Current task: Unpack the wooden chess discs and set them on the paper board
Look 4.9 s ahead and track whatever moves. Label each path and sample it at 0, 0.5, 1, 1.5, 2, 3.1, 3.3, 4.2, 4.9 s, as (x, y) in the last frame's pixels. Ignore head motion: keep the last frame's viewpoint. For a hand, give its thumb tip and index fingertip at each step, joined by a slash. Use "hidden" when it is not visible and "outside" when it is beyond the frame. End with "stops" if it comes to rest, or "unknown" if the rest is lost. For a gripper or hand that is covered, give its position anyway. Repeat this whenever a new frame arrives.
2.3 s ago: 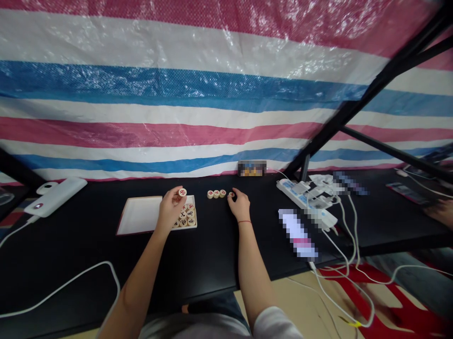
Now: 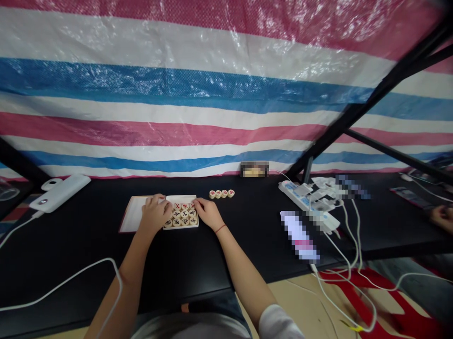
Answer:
wooden chess disc, red character: hidden hidden hidden (175, 199) (181, 199) (203, 200) (213, 198) stops
left hand: (169, 205)/(170, 206) (170, 207)/(171, 207) (173, 209)/(173, 208) (179, 201)/(178, 195) (184, 200)/(181, 196) (191, 209)/(192, 198) (185, 206)/(186, 198) (174, 202)/(176, 197) (178, 207)/(176, 209)
right hand: (196, 202)/(191, 206) (197, 203)/(191, 204) (197, 203)/(192, 204) (191, 207)/(190, 197) (198, 203)/(195, 192) (203, 203)/(202, 197) (213, 200)/(212, 196) (213, 203)/(212, 199) (193, 205)/(193, 203)

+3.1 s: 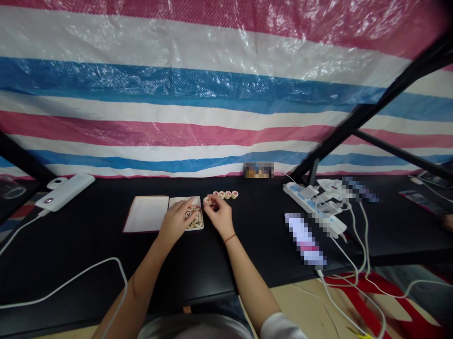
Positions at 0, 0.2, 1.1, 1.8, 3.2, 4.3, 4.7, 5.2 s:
wooden chess disc, red character: (207, 201) (217, 199) stops
wooden chess disc, red character: hidden hidden hidden hidden (177, 196) (192, 206) (208, 202) (225, 201)
left hand: (195, 210)/(196, 199) (189, 206)/(190, 199) (178, 202)/(180, 198) (181, 207)/(180, 210) (182, 200)/(177, 192) (193, 210)/(192, 203) (198, 213)/(198, 205) (183, 205)/(185, 201)
right hand: (206, 204)/(206, 198) (216, 201)/(216, 197) (217, 204)/(216, 200) (197, 206)/(197, 204) (235, 200)/(236, 200) (209, 205)/(209, 201) (209, 205)/(209, 202) (225, 204)/(227, 202)

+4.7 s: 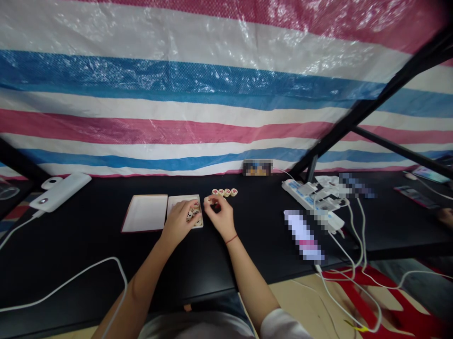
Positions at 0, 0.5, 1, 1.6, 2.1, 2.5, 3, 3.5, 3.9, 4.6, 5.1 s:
wooden chess disc, red character: (207, 201) (225, 199) stops
wooden chess disc, red character: hidden hidden hidden hidden hidden (213, 198) (233, 200) (232, 201) (231, 201) hidden hidden
wooden chess disc, red character: hidden hidden hidden hidden (191, 201) (186, 198) (181, 198) (189, 203) (209, 200) (231, 199) (230, 198)
left hand: (197, 212)/(198, 203) (182, 203)/(184, 200) (179, 202)/(181, 200) (190, 204)/(187, 209) (191, 201)/(190, 199) (188, 199)/(186, 196) (184, 199)/(182, 195) (193, 206)/(191, 196) (200, 213)/(202, 200) (189, 206)/(192, 199) (189, 206)/(191, 200)
right hand: (208, 203)/(208, 200) (224, 202)/(226, 200) (223, 200)/(223, 199) (204, 205)/(196, 200) (199, 209)/(195, 197) (212, 201)/(212, 193) (233, 202)/(234, 200) (217, 201)/(217, 199) (212, 204)/(211, 199) (230, 204)/(231, 199) (229, 203)/(229, 200)

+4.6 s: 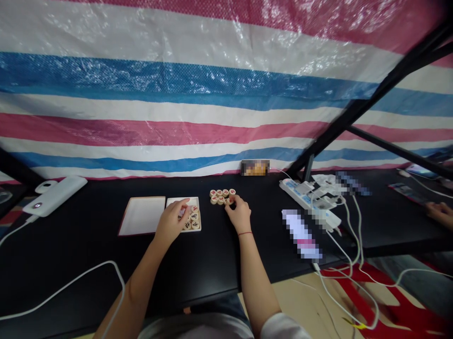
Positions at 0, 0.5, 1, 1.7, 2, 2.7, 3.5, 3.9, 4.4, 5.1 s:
wooden chess disc, red character: hidden hidden hidden hidden hidden (196, 204) (187, 199) (200, 208) (244, 197) (235, 199)
left hand: (187, 208)/(190, 200) (187, 208)/(189, 201) (186, 208)/(189, 203) (181, 205)/(183, 203) (192, 206)/(190, 211) (196, 204)/(194, 203) (190, 204)/(187, 195) (200, 213)/(202, 207) (197, 211)/(199, 205) (194, 211)/(197, 209)
right hand: (228, 205)/(229, 200) (228, 204)/(228, 200) (228, 204)/(228, 200) (227, 200)/(226, 198) (200, 208)/(195, 206) (197, 210)/(195, 202) (231, 199)/(231, 197) (199, 213)/(199, 207) (245, 196)/(245, 196) (236, 200)/(236, 198)

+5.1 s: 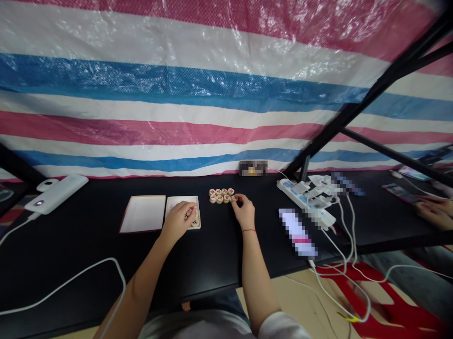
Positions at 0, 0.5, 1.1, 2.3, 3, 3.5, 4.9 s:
wooden chess disc, black character: hidden hidden hidden hidden (196, 202) (216, 199) (212, 206)
wooden chess disc, black character: hidden hidden hidden hidden (189, 199) (175, 196) (218, 204)
left hand: (194, 209)/(197, 207) (194, 209)/(197, 208) (183, 204)/(187, 203) (173, 215)/(174, 216) (194, 198)/(191, 196) (182, 199)/(177, 191) (187, 205)/(187, 193)
right hand: (234, 199)/(234, 197) (232, 201)/(232, 197) (232, 201)/(233, 197) (197, 205)/(192, 207) (192, 205)/(191, 197) (214, 202)/(214, 195) (218, 207)/(219, 204)

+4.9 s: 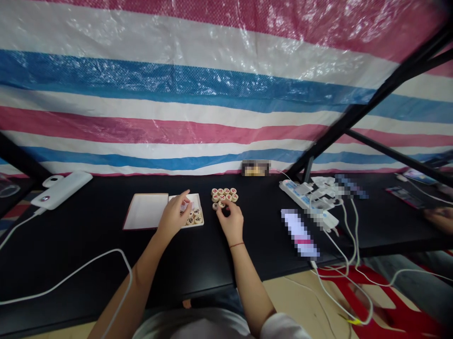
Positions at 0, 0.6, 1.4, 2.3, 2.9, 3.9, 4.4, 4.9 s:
wooden chess disc, black character: hidden hidden hidden (200, 211) (226, 207) (224, 208) hidden hidden
wooden chess disc, black character: hidden hidden hidden (197, 208) (194, 201) (229, 206) (225, 205) (225, 206)
left hand: (190, 204)/(191, 191) (184, 206)/(184, 209) (184, 209)/(182, 213) (199, 208)/(199, 207) (195, 207)/(195, 197) (195, 208)/(197, 203) (186, 205)/(189, 203) (188, 211)/(189, 215)
right hand: (221, 207)/(221, 204) (211, 208)/(208, 203) (192, 223)/(199, 207) (198, 216)/(198, 208) (224, 206)/(226, 204) (228, 209)/(229, 206) (227, 207)/(226, 205) (201, 203)/(198, 209)

